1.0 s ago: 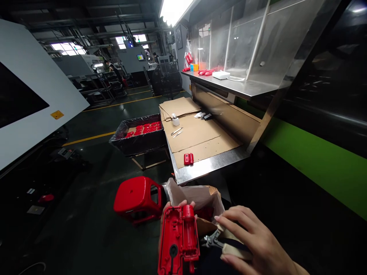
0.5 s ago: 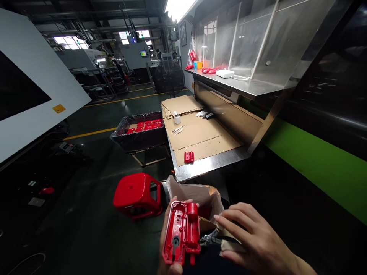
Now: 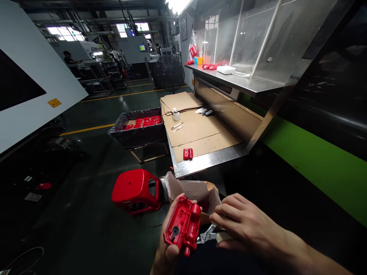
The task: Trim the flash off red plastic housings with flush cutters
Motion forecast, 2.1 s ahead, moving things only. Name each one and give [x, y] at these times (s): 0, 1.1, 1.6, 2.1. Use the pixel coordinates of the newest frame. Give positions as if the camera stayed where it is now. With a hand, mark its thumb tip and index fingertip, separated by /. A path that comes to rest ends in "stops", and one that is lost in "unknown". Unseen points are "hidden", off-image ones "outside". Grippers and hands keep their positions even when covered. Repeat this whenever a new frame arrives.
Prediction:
large red plastic housing: [183, 225] hidden hidden [189, 230]
right hand: [215, 245]/[211, 220] [220, 243]/[216, 215] [219, 252]/[213, 219] [222, 254]/[210, 224]

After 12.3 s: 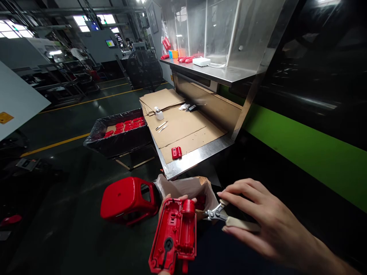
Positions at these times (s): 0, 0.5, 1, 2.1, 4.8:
large red plastic housing: hidden hidden [197, 236] [206, 233] hidden
flush cutters with cream handles: [225, 215] [224, 212] [214, 212] [211, 216] [234, 219]
right hand: [226, 223]/[220, 197] [225, 220]/[220, 195] [212, 221]/[208, 199] [208, 227]/[203, 206] [234, 218]/[225, 202]

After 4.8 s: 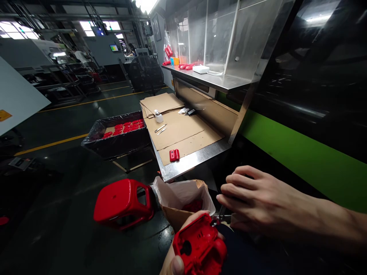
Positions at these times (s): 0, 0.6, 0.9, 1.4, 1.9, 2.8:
large red plastic housing: hidden [203, 248] [203, 247] [206, 247] [207, 245] [206, 241]
flush cutters with cream handles: [226, 216] [228, 217] [228, 216] [230, 218] [231, 216] [235, 220]
right hand: [226, 215]/[218, 201] [228, 220]/[221, 202] [231, 222]/[222, 201] [232, 220]/[224, 200] [232, 218]/[224, 201] [235, 221]/[229, 213]

